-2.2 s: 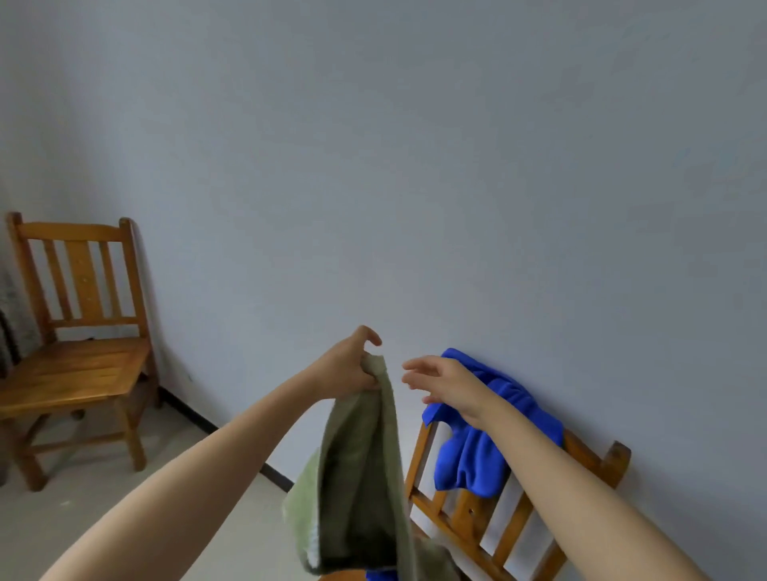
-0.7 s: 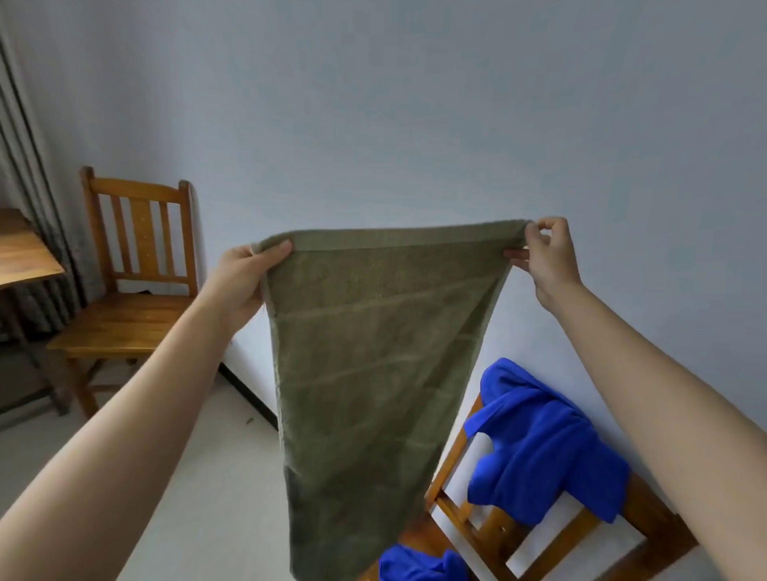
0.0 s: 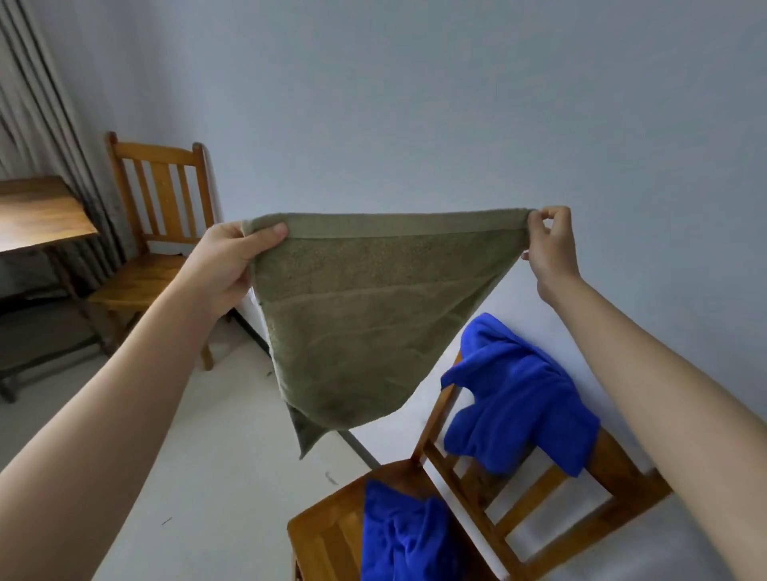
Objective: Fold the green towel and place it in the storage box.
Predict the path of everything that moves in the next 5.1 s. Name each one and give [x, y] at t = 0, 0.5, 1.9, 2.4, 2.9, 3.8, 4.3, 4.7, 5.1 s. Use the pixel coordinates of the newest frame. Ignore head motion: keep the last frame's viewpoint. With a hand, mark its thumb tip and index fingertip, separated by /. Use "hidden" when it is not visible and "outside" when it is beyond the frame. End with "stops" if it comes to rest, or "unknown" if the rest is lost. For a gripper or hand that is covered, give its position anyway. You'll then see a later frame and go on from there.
green towel: [366, 311] outside outside outside outside outside outside outside [389, 536]
left hand: [285, 225]/[292, 228] outside outside outside outside outside outside outside outside/[293, 569]
right hand: [533, 211]/[533, 216] [666, 467]/[666, 478] [514, 512]/[512, 511] [448, 487]/[448, 491] [414, 482]/[416, 487] [406, 504]/[409, 509] [406, 499]/[406, 505] [414, 483]/[414, 487] [433, 439]/[432, 431]

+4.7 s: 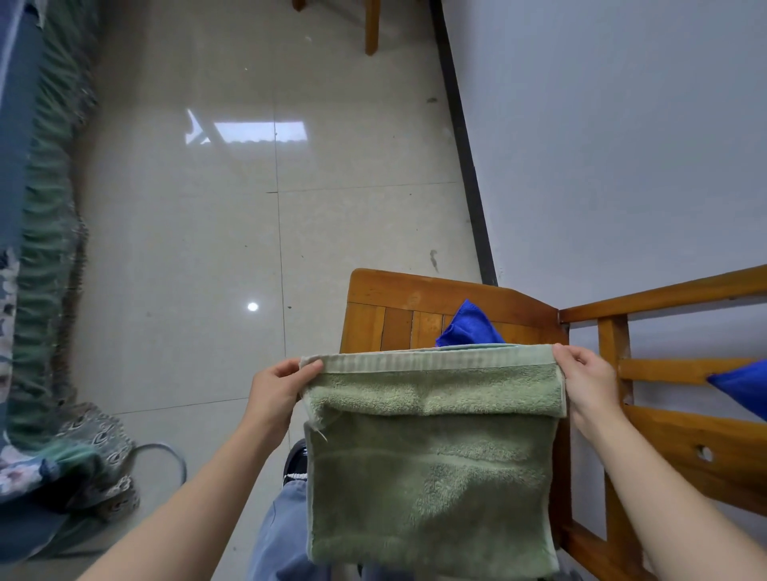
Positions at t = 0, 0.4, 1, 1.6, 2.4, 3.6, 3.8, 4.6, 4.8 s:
green towel: [434, 458] [500, 464] [512, 139] [524, 130] [433, 434] [431, 395] [428, 397] [471, 412] [466, 410]
left hand: [321, 364]/[325, 366] [253, 386]/[241, 352] outside unknown
right hand: [555, 344]/[549, 349] outside outside outside [605, 470]/[592, 459] [479, 397]/[479, 366] [519, 414]/[534, 391] [595, 459]/[609, 453] [581, 457]/[594, 449]

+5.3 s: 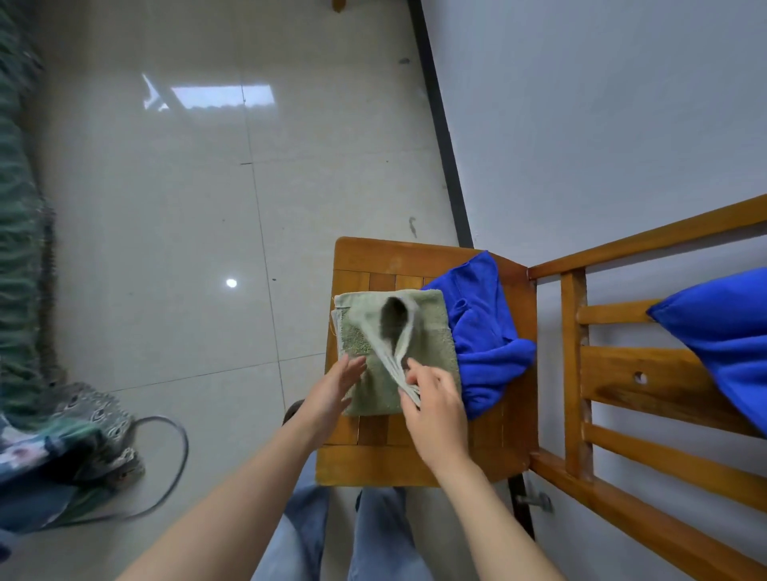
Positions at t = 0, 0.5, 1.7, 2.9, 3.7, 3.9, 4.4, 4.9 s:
green towel: [395, 350] [389, 339] [383, 349] [502, 315] hidden hidden hidden hidden
left hand: [348, 354]/[368, 354] [321, 345]/[359, 354] [356, 423]/[358, 405] [428, 334]/[462, 260] unknown
right hand: [403, 389]/[407, 371] [362, 378]/[368, 366] [425, 462]/[411, 400] [601, 336]/[544, 282] unknown

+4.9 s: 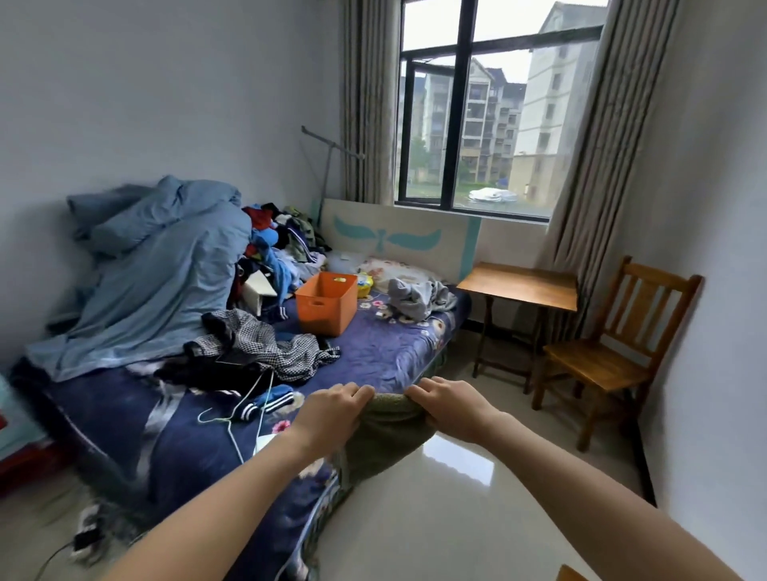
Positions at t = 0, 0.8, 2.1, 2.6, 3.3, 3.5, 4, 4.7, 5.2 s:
green towel: [383, 434] [414, 361] [436, 306] [418, 293] [378, 271] [371, 266] [345, 263] [334, 294] [339, 291]
left hand: [346, 443]/[365, 403] [397, 343]/[403, 332] [425, 301]/[427, 299] [408, 290]/[410, 288] [372, 269]/[370, 268] [365, 263]/[362, 261] [338, 262]/[336, 262] [341, 295]/[336, 297] [337, 293]/[332, 295]
right hand: [435, 431]/[418, 409] [443, 342]/[435, 334] [450, 298]/[445, 296] [425, 287]/[420, 285] [383, 266]/[378, 267] [376, 260]/[371, 261] [348, 260]/[346, 260] [342, 291]/[338, 295] [342, 289]/[338, 292]

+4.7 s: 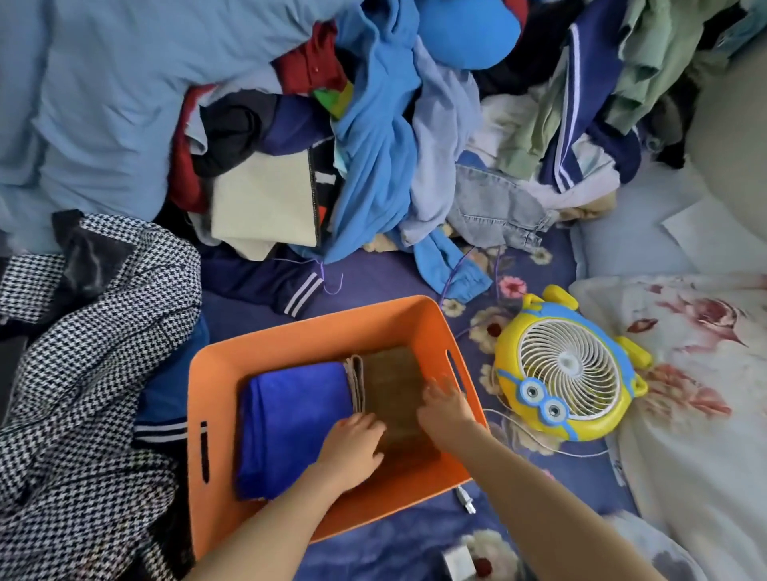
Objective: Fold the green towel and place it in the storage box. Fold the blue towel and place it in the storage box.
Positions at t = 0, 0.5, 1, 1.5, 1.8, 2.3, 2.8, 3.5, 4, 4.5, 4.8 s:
green towel: [391, 401] [393, 423] [393, 423] [393, 423] [393, 423] hidden hidden hidden hidden hidden hidden
left hand: [385, 444]/[385, 416] [362, 439]/[363, 413] [308, 449]/[313, 411] outside/[214, 562] outside unknown
right hand: [430, 414]/[420, 397] [419, 421]/[416, 404] [436, 428]/[429, 406] [433, 554]/[413, 492] outside unknown

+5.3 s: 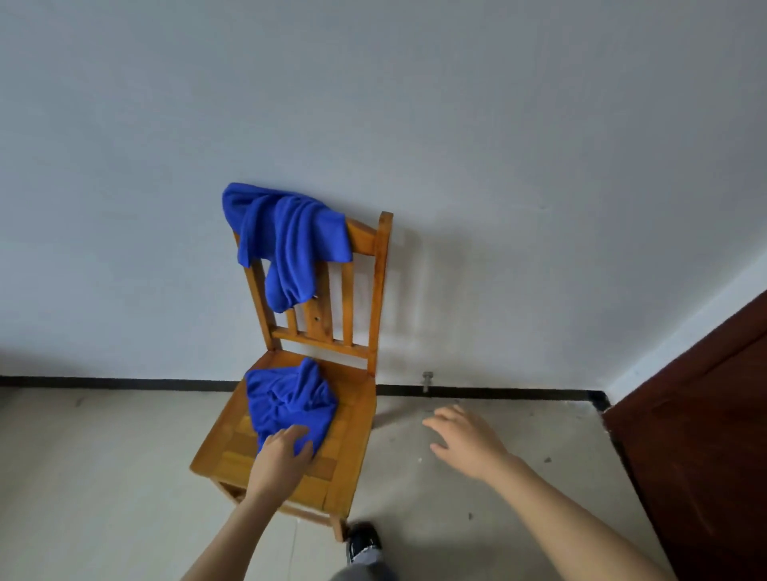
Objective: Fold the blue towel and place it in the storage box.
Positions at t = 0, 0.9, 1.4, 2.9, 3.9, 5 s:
blue towel: [291, 401] [291, 401] [291, 401] [264, 401] [200, 319] [199, 299]
left hand: [308, 439]/[306, 426] [256, 402]/[246, 410] [284, 423]/[280, 432] [224, 434]/[224, 424] [146, 226]/[113, 223] [55, 286]/[57, 277]
right hand: [429, 435]/[420, 412] [325, 342]/[312, 342] [323, 372]/[312, 374] [229, 320]/[230, 328] [42, 143]/[33, 151] [206, 197]/[211, 199]

